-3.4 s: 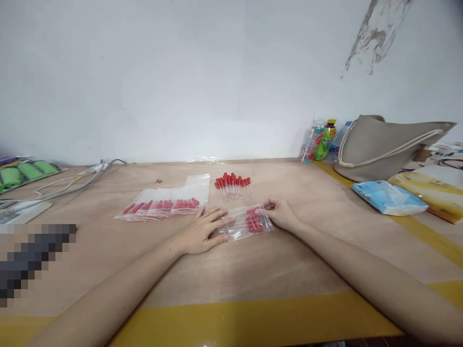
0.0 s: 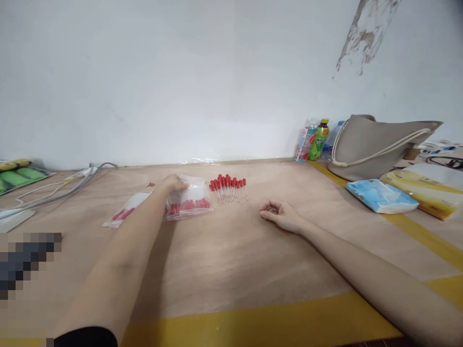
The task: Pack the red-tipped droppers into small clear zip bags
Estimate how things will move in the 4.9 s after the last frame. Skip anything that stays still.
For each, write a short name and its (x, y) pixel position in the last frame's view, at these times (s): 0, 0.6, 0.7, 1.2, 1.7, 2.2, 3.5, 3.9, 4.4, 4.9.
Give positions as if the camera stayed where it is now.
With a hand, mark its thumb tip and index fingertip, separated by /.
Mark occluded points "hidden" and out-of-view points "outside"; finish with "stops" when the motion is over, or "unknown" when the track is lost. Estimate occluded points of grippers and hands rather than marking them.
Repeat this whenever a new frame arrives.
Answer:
stack of empty zip bags: (192, 182) (257, 191) (268, 202) (266, 187) (261, 189) stops
clear zip bag: hidden hidden hidden hidden (268, 182) (237, 237) (232, 228) (232, 228) (234, 225) (233, 224)
red-tipped dropper: hidden hidden hidden hidden hidden (244, 188) (253, 178) (264, 199) (247, 218) (245, 223)
left hand: (190, 184)/(183, 184) (238, 182)/(241, 184) (256, 200)/(261, 202) (200, 206)/(203, 197) (203, 212)/(205, 191) (218, 241)/(225, 218) (225, 244)/(230, 224) (227, 238)/(233, 221) stops
right hand: (261, 214)/(263, 212) (276, 187)/(264, 198) (274, 192)/(266, 196) (275, 189)/(276, 183) (280, 177)/(277, 178) (240, 212)/(241, 213) (253, 187)/(252, 174) (258, 205)/(274, 183) (257, 212)/(261, 207) (254, 222)/(257, 217)

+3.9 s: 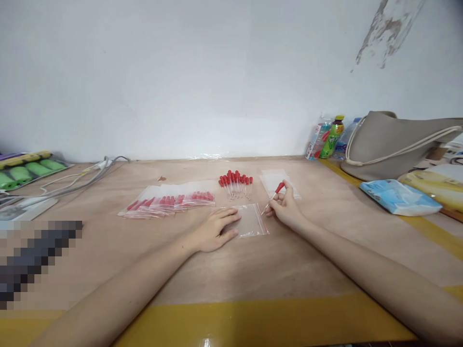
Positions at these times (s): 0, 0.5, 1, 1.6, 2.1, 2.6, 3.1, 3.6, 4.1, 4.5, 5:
red-tipped dropper: (274, 196) (257, 213) (256, 218) (251, 227) stops
red-tipped dropper: hidden hidden hidden (252, 186) (252, 186) (250, 185) (280, 195) (282, 198) (261, 218) (255, 218) (251, 221)
left hand: (237, 232)/(242, 216) (237, 231)/(242, 212) (237, 231)/(243, 214) (233, 233)/(241, 221) (231, 232)/(241, 226) (232, 233)/(242, 225) (233, 233)/(242, 222) (232, 232)/(241, 219) stops
right hand: (268, 201)/(284, 180) (267, 208)/(270, 203) (264, 217)/(267, 213) (262, 221)/(273, 230) (263, 196)/(264, 197) (246, 186)/(252, 176) (277, 195)/(285, 183) (282, 195)/(290, 188) (268, 218)/(265, 215) (264, 216)/(262, 214) (263, 220)/(259, 220)

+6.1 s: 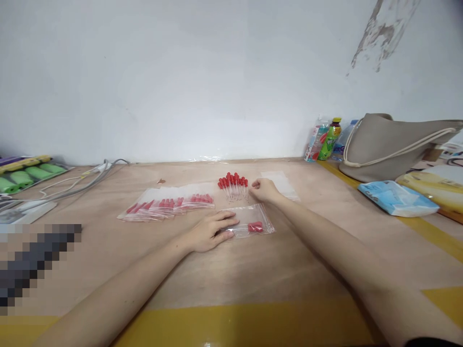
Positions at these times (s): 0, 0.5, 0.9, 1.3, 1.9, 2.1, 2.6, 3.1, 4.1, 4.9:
red-tipped dropper: hidden (250, 185) (279, 198) (263, 211) (261, 217) (254, 219) (248, 221) (248, 221) hidden hidden
red-tipped dropper: hidden hidden (251, 189) (251, 189) (251, 189) (251, 189) (251, 189) (250, 188) (266, 206) (248, 217)
right hand: (251, 190)/(253, 190) (249, 185)/(249, 178) (274, 200)/(284, 183) (271, 204)/(275, 202) (271, 218)/(269, 215) (266, 217)/(264, 215) (266, 200)/(264, 201) (244, 186)/(246, 184) (272, 200)/(275, 196) (260, 215)/(258, 217)

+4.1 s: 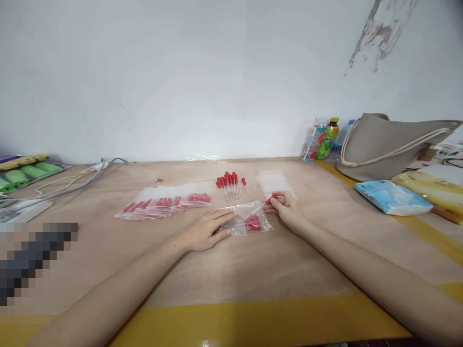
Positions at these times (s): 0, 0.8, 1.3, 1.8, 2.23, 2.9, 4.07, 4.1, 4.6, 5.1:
clear zip bag: (246, 218) (245, 218) (247, 220) (247, 220) (247, 220) (246, 220) (247, 217) (248, 216) (234, 214) (201, 186)
red-tipped dropper: (263, 205) (245, 217) (245, 216) (245, 216) (245, 216) hidden hidden hidden hidden hidden
red-tipped dropper: (246, 187) (246, 187) (248, 186) (278, 197) (272, 200) (251, 213) hidden hidden hidden hidden
right hand: (269, 200)/(273, 195) (258, 214)/(255, 217) (247, 188)/(250, 180) (276, 194)/(288, 180) (272, 198)/(279, 190) (262, 209)/(261, 201) (257, 204)/(260, 206) (258, 203)/(260, 205) (251, 210)/(250, 210) (272, 191)/(275, 185)

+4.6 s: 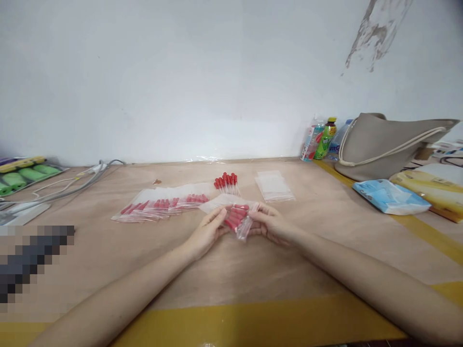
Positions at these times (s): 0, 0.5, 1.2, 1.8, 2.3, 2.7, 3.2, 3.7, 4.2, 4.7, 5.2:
clear zip bag: (231, 215) (199, 187) (200, 191) stops
clear zip bag: hidden hidden (267, 181) (242, 232) (242, 231) (242, 231) (243, 225) (243, 224) (242, 222) stops
red-tipped dropper: hidden hidden hidden hidden (235, 184) (248, 188) (277, 197) (257, 215) (252, 223) (249, 228) (248, 231)
left hand: (229, 211)/(235, 208) (206, 191)/(205, 182) (213, 209)/(215, 204) (231, 240)/(239, 218) (233, 245)/(241, 227) unknown
right hand: (248, 211)/(247, 211) (270, 191)/(273, 186) (276, 188)/(276, 190) (247, 222)/(244, 224) (234, 184)/(237, 181) (244, 186)/(247, 189) (272, 200)/(284, 181) (264, 212)/(266, 209) (263, 225)/(263, 219) (260, 214)/(262, 223) (261, 211)/(263, 210)

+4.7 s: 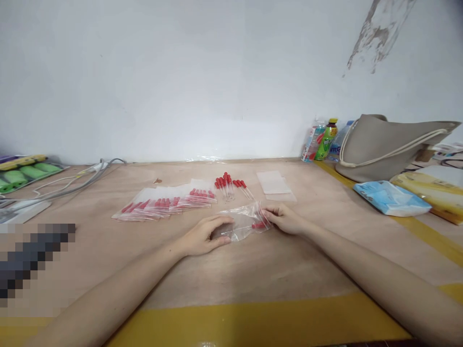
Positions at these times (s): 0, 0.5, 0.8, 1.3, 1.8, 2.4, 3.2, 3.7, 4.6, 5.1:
red-tipped dropper: (247, 189) (247, 189) (247, 189) (255, 186) (264, 208) (249, 220) (244, 226) stops
red-tipped dropper: (242, 189) (242, 189) (242, 189) (242, 189) (242, 189) (242, 189) (244, 188) (271, 189) (262, 209) (247, 217)
left hand: (230, 240)/(237, 222) (229, 238)/(231, 233) (229, 236)/(229, 234) (229, 237)/(228, 236) (228, 235)/(233, 220) (228, 235)/(234, 218) (228, 232)/(224, 232) (228, 233)/(221, 234) (229, 233)/(233, 219) (228, 233)/(234, 219)
right hand: (261, 214)/(263, 224) (262, 211)/(264, 211) (252, 193)/(253, 191) (254, 186)/(257, 174) (270, 202)/(272, 195) (260, 220)/(258, 219) (247, 190)/(248, 186) (267, 190)/(278, 172) (270, 201)/(270, 200) (258, 215)/(256, 214)

